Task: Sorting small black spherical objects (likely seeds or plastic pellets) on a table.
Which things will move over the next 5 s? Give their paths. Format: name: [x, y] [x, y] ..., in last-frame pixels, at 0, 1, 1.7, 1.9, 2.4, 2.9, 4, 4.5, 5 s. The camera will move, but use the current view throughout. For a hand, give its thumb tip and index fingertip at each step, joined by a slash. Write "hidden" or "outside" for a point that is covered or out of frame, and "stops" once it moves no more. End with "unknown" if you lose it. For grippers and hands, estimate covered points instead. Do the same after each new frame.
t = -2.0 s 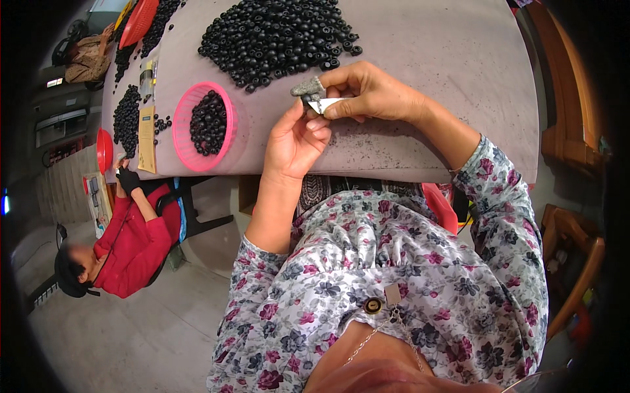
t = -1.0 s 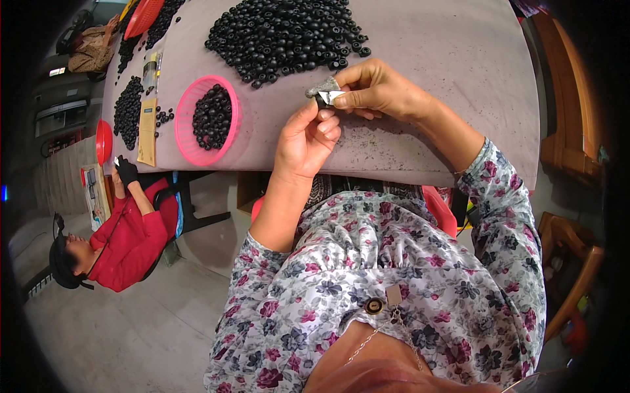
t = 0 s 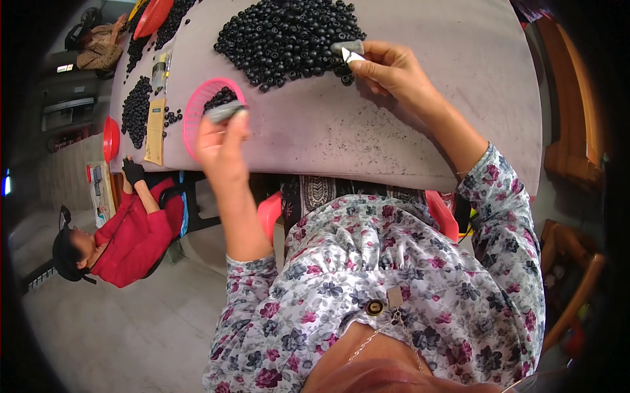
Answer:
small silver blade: [351, 56] [354, 53] [342, 102] [345, 101] [345, 103] [342, 99] [342, 106] [338, 99] [336, 99]
black bead: hidden [341, 91] [332, 93] [337, 95] [339, 97] [332, 90] [329, 101] [323, 96] [323, 94]
left hand: [241, 114]/[233, 106] [344, 94]/[339, 87] [316, 88]/[322, 81] [324, 90]/[330, 81] [325, 96]/[332, 104] [317, 86]/[328, 95] [313, 95]/[330, 99] [310, 92]/[322, 96] [308, 91]/[320, 95]
right hand: [350, 67]/[344, 66] [352, 60]/[345, 55] [339, 109]/[331, 98] [343, 108]/[338, 102] [342, 110]/[329, 93] [344, 106]/[325, 88] [344, 112]/[331, 102] [338, 105]/[325, 98] [336, 104]/[323, 95]

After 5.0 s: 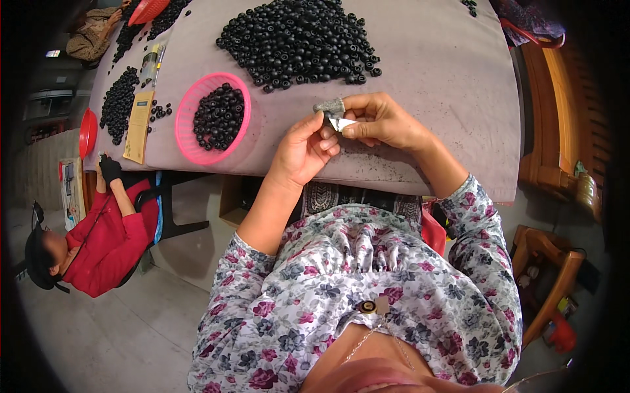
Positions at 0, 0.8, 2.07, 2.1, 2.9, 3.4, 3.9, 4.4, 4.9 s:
small silver blade: [343, 124] [394, 53] [395, 66] [393, 65] [386, 66] [355, 110] [358, 116] stops
black bead: hidden hidden [374, 107] [374, 108] [374, 111] [341, 94] [347, 106] stops
left hand: [315, 112]/[326, 118] [227, 107]/[223, 104] [371, 113]/[363, 110] [372, 114]/[364, 111] [371, 112]/[368, 108] [330, 86]/[336, 95] [336, 101]/[344, 108] stops
right hand: [342, 129]/[330, 119] [390, 62]/[382, 54] [391, 72]/[387, 72] [392, 73]/[388, 72] [384, 74]/[382, 75] [355, 118]/[343, 89] [360, 126]/[345, 98] [359, 124]/[353, 120] [360, 122]/[350, 113]

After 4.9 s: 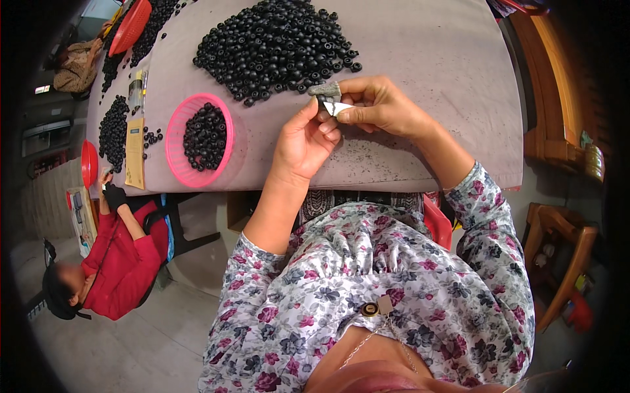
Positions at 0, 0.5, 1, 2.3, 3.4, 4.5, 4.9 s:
small silver blade: [337, 108] [338, 109] [337, 108] [347, 73] [346, 70] [342, 111] [341, 109]
left hand: [310, 99]/[323, 103] [312, 100]/[325, 103] [312, 99]/[328, 102] [248, 122]/[248, 112] [313, 97]/[302, 99] [314, 98]/[326, 101] [315, 98]/[328, 101]
right hand: [338, 114]/[326, 106] [341, 118]/[325, 105] [339, 114]/[326, 107] [347, 83]/[337, 82] [345, 76]/[342, 81] [342, 120]/[324, 99] [343, 118]/[327, 102]

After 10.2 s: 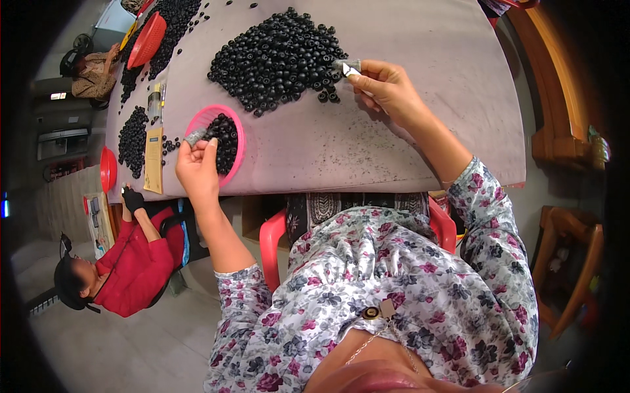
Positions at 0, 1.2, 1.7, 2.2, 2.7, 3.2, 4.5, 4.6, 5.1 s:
small silver blade: [349, 71] [332, 112] [332, 117] [333, 119] [335, 120] [335, 119] [337, 115] [337, 115] [349, 94]
black bead: [323, 97] [318, 100] [321, 107] [321, 109] [322, 112] [323, 111] [326, 117] [328, 118] hidden
left hand: [212, 136]/[208, 139] [304, 100]/[313, 103] [308, 104]/[318, 109] [309, 106]/[321, 109] [311, 110]/[321, 113] [310, 109]/[324, 111] [316, 116]/[330, 119] [317, 116]/[329, 119] [294, 130]/[304, 127]
right hand: [351, 76]/[346, 80] [333, 119]/[321, 94] [332, 123]/[318, 105] [334, 125]/[317, 104] [336, 127]/[324, 118] [336, 125]/[321, 113] [341, 121]/[332, 120] [343, 120]/[334, 120] [350, 97]/[337, 95]

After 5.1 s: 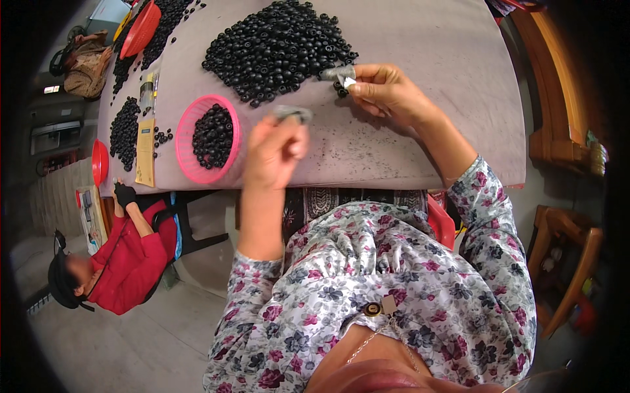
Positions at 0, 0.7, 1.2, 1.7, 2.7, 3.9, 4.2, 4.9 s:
small silver blade: [349, 83] [355, 61] [349, 73] [336, 100] [336, 104] stops
black bead: [341, 90] hidden hidden [327, 91] [326, 95] stops
left hand: [292, 119]/[301, 116] [340, 89]/[331, 87] [342, 98]/[336, 98] [311, 89]/[320, 96] [312, 91]/[324, 95] [313, 95]/[326, 98] [313, 96]/[335, 97] [313, 96]/[324, 105]
right hand: [350, 87]/[337, 83] [356, 67]/[348, 67] [350, 82]/[342, 72] [335, 108]/[325, 85] [336, 112]/[319, 89] [338, 112]/[323, 98] [340, 113]/[326, 104] [340, 112]/[323, 98]

